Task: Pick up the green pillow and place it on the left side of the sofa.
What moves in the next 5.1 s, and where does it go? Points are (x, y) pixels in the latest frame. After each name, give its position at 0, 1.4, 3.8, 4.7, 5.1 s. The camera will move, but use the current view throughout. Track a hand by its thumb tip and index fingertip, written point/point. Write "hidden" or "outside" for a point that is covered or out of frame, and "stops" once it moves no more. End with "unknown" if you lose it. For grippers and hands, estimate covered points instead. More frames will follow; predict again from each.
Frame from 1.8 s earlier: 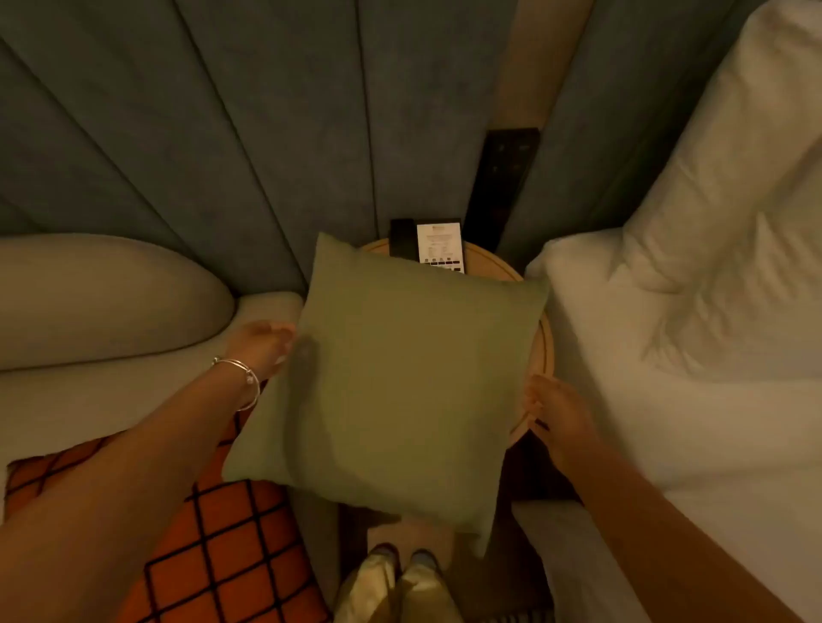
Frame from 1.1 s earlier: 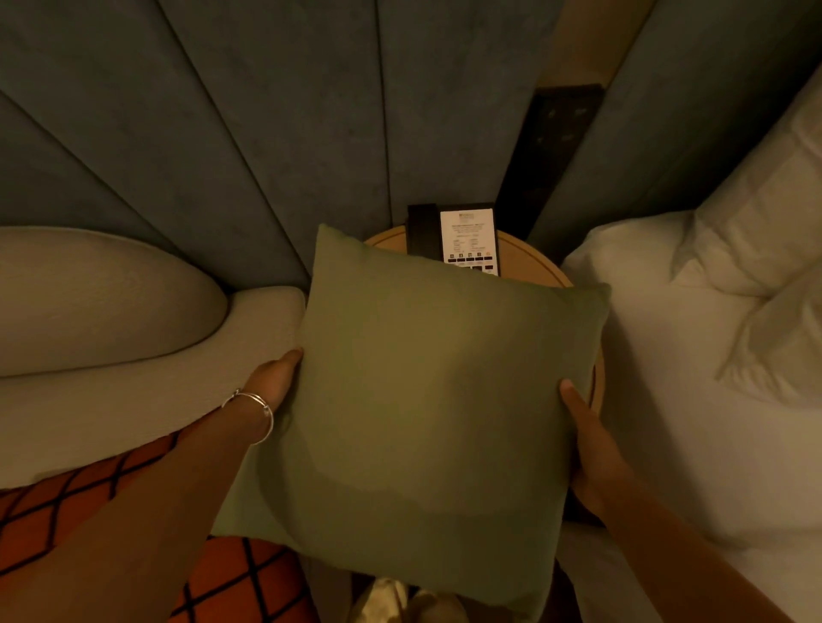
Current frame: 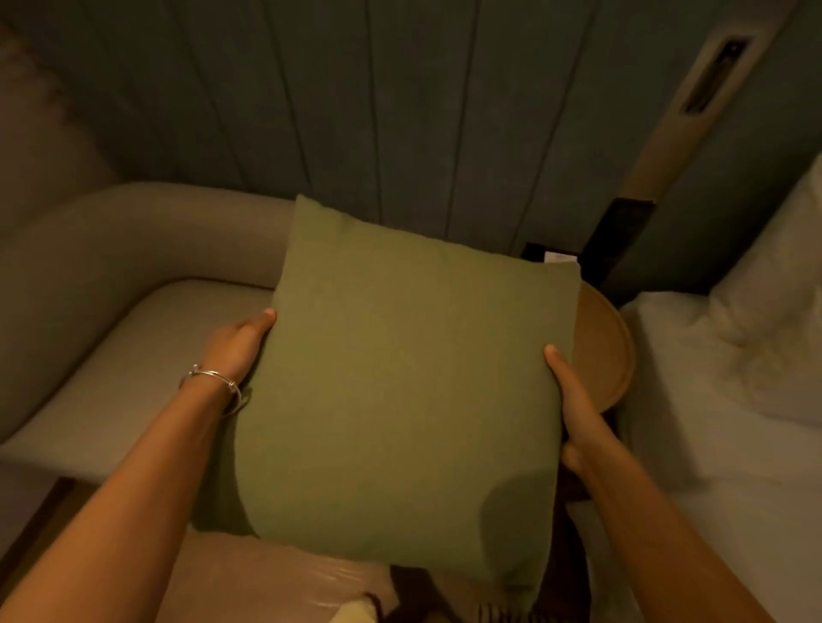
green pillow: (405, 398) (34, 303) hidden (112, 297) (112, 297)
left hand: (275, 308)/(286, 327) outside unknown
right hand: (542, 348)/(523, 352) (73, 227)/(124, 249) unknown

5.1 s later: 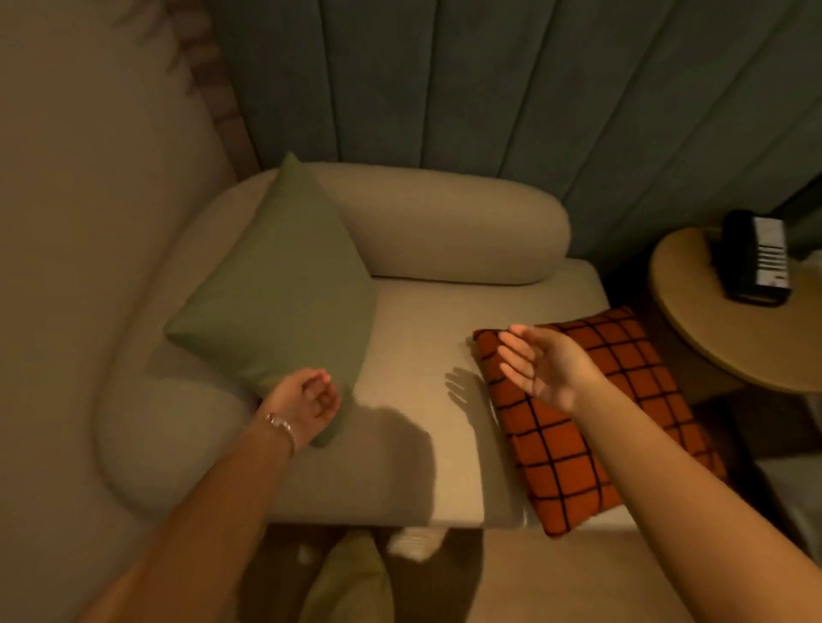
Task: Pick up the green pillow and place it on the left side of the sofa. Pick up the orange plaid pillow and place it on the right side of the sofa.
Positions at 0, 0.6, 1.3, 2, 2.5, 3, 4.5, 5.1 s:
orange plaid pillow: (593, 414) (593, 414) (593, 414) (593, 414) (593, 416) (619, 383) (393, 266) (389, 290)
left hand: (323, 376)/(324, 378) (545, 507)/(572, 525) (645, 468)/(673, 477) (564, 370)/(566, 374) (526, 385)/(527, 397) (568, 363)/(553, 370) (356, 337)/(332, 319) (389, 336)/(377, 342)
right hand: (525, 331)/(512, 327) outside outside (742, 395)/(723, 393) (675, 377)/(660, 384) (706, 354)/(674, 358) (471, 220)/(462, 226) (448, 227)/(447, 235)

